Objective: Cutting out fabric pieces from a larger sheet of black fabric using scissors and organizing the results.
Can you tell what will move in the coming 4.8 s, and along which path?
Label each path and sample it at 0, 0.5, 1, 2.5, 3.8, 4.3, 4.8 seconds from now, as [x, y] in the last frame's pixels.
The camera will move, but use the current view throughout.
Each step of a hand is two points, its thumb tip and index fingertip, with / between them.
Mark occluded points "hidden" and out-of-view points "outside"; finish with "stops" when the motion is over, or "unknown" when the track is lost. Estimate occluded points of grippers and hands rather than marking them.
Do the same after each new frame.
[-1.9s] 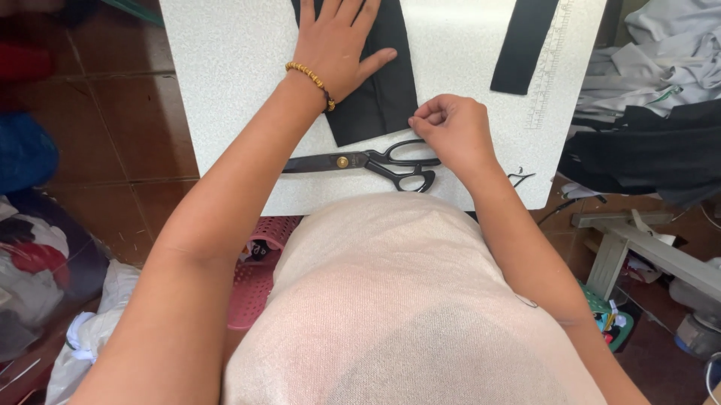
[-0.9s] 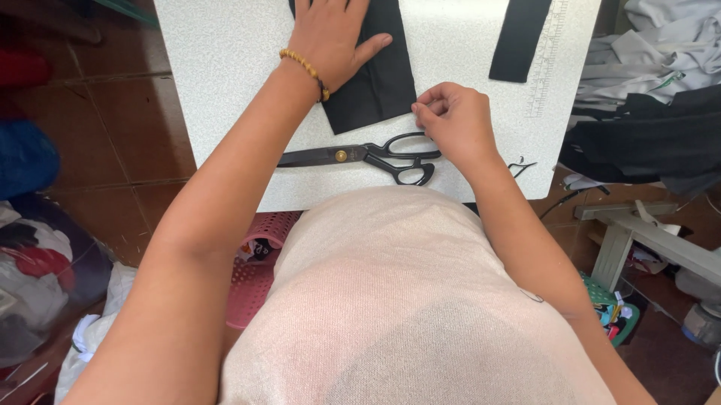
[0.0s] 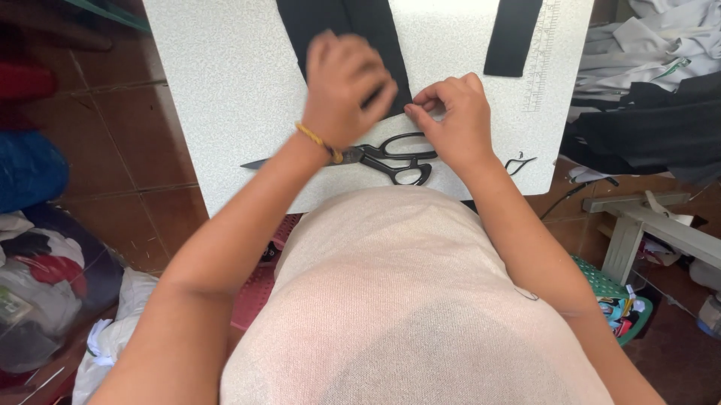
black tailor's scissors: [347, 155] [347, 155] [365, 155] [437, 144] [416, 102] [476, 135] [423, 119]
large black fabric piece: [349, 45] [357, 53] [358, 63] [358, 115] [358, 112] [309, 107] hidden
left hand: [393, 81]/[385, 77] [388, 57]/outside [387, 68]/outside [412, 151]/[375, 72] [411, 155]/[371, 74] [316, 150]/[355, 70] unknown
right hand: [408, 108]/[417, 106] [414, 126]/[419, 128] [423, 192]/[417, 163] [440, 194]/[460, 213] [420, 153]/[446, 169] [476, 192]/[490, 220] [418, 171]/[460, 198]

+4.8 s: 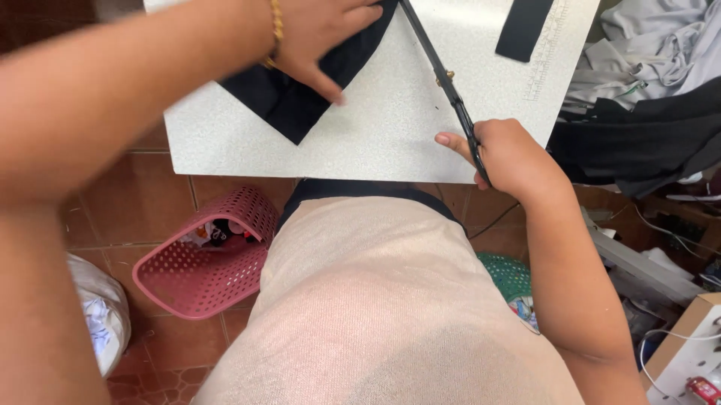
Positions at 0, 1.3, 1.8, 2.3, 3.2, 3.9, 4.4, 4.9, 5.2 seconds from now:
black tailor's scissors: [446, 83] [467, 134] [469, 129] [478, 129] [460, 154] [464, 119] [468, 109] [462, 84] [450, 77]
large black fabric piece: hidden [348, 63] [348, 67] [351, 64] [394, 60] [408, 60] [411, 45] [410, 38] [406, 30]
right hand: [435, 138]/[474, 171] [474, 196]/[493, 196] [473, 184]/[502, 192] [482, 180]/[526, 185] [462, 198]/[491, 215] [486, 171]/[506, 174] [487, 155]/[524, 156] [497, 130]/[524, 124] [478, 131]/[519, 112]

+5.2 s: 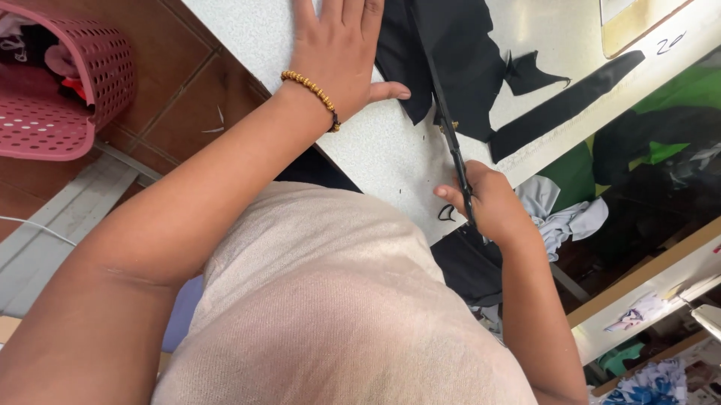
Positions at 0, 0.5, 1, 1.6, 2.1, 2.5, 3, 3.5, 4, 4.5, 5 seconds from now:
black tailor's scissors: [447, 126] [448, 128] [439, 113] [423, 67] [414, 22] outside [459, 98] [485, 232] [526, 245] [519, 263] [523, 283]
large black fabric piece: [456, 56] [446, 37] [448, 32] [444, 4] outside outside outside outside [528, 100] [549, 128] [594, 230]
small jagged black fabric scrap: [530, 75] [530, 75] [530, 75] [530, 75] [530, 75] [530, 75] [530, 75] [530, 75] [526, 84] [514, 87] [585, 224]
black fabric template strip: hidden [390, 40] [393, 39] [387, 26] [377, 5] [377, 7] outside outside stops
tapered black fabric strip: hidden hidden hidden hidden hidden hidden [361, 2] outside stops
left hand: [410, 89]/outside outside outside outside outside outside outside outside [482, 136]/[544, 107] [522, 97]/[529, 117] [552, 255]/[578, 239]
right hand: [433, 186]/[467, 197] [438, 183]/[464, 202] [428, 167]/[452, 187] [409, 134]/[437, 162] [398, 99]/[425, 135] [400, 73]/[426, 114] [412, 153]/[419, 182] [438, 249]/[426, 274] [481, 256]/[468, 277] [479, 266]/[464, 280] [486, 279]/[465, 291]

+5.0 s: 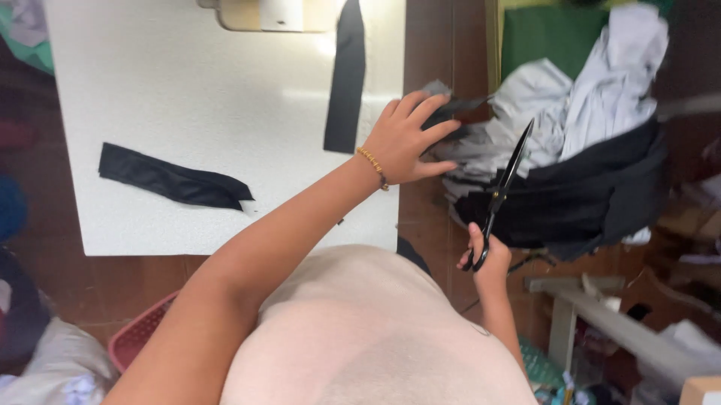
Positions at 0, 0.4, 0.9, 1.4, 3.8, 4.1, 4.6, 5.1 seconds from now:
black tailor's scissors: [497, 197] [326, 144] [185, 12] outside stops
black fabric template strip: [175, 180] [175, 174] [212, 154] [148, 126] outside stops
tapered black fabric strip: [175, 185] [177, 179] [204, 159] [194, 140] stops
tapered black fabric strip: [346, 77] [346, 77] [346, 77] [345, 87] [286, 129] [286, 129] [334, 133] [325, 142]
stack of black fabric pieces: hidden hidden hidden hidden outside [174, 36] [233, 73] [233, 73]
left hand: [449, 162]/[447, 131] [202, 165]/[165, 123] [142, 137]/[117, 117] [81, 101]/[73, 95] outside [78, 29]/outside outside outside
right hand: [471, 222]/[466, 248] [348, 186]/[375, 203] [221, 56]/[238, 38] [289, 127]/[287, 116] outside [221, 107]/[197, 49] [317, 161]/[346, 139] [323, 146]/[340, 148]

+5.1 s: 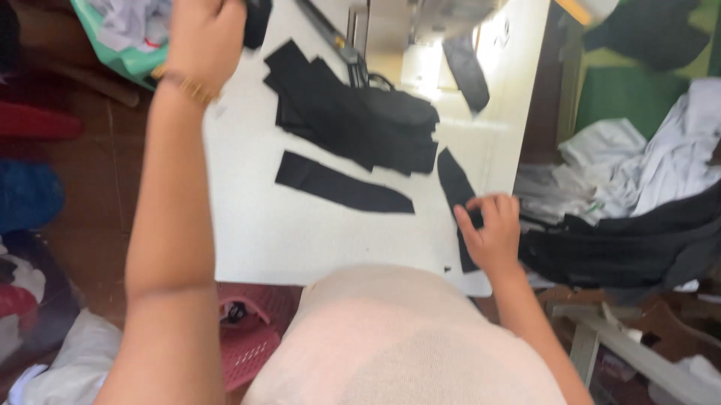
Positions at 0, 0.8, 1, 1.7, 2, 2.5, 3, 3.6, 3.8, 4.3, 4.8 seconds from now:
tapered black fabric strip: [462, 205] [445, 221] [445, 221] [445, 221] [445, 221] [451, 225] [452, 257] [360, 277] [352, 264] [330, 262] [330, 262]
tapered black fabric strip: [255, 23] [352, 257] [412, 300] [346, 240] [345, 215] [346, 203] stops
left hand: [239, 25]/[265, 22] [309, 216]/[313, 190] [343, 236]/[339, 190] [297, 220]/[294, 214] [290, 202]/[284, 197] [295, 196]/[271, 190] [415, 283]/[410, 277] [299, 185]/[301, 184] [257, 93]/[254, 94] [279, 128]/[293, 131] [310, 248]/[332, 249]
right hand: [456, 207]/[468, 209] [399, 287]/[401, 288] [414, 320]/[423, 322] [391, 260]/[389, 245] [397, 226]/[400, 222] [456, 209]/[456, 199] [445, 250]/[458, 235] [358, 267]/[343, 241] [334, 263]/[315, 236] [338, 230]/[336, 201] [366, 286]/[369, 268]

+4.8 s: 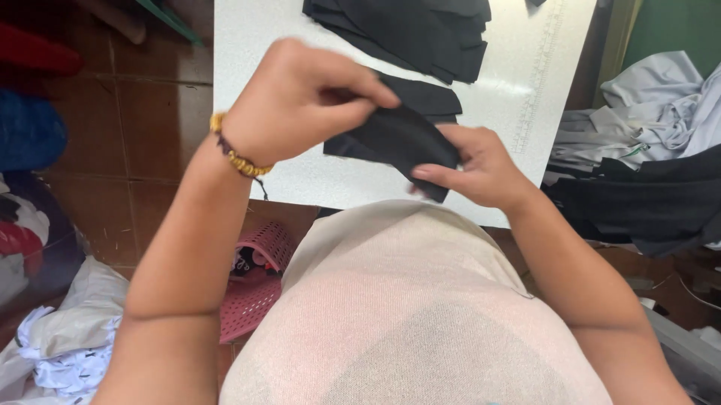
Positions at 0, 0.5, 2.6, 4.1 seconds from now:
left hand: [366, 104]/[392, 105] [335, 137]/[342, 125] unknown
right hand: [418, 174]/[421, 156] [464, 154]/[467, 146] [450, 35]/[468, 26] [474, 112]/[499, 112]

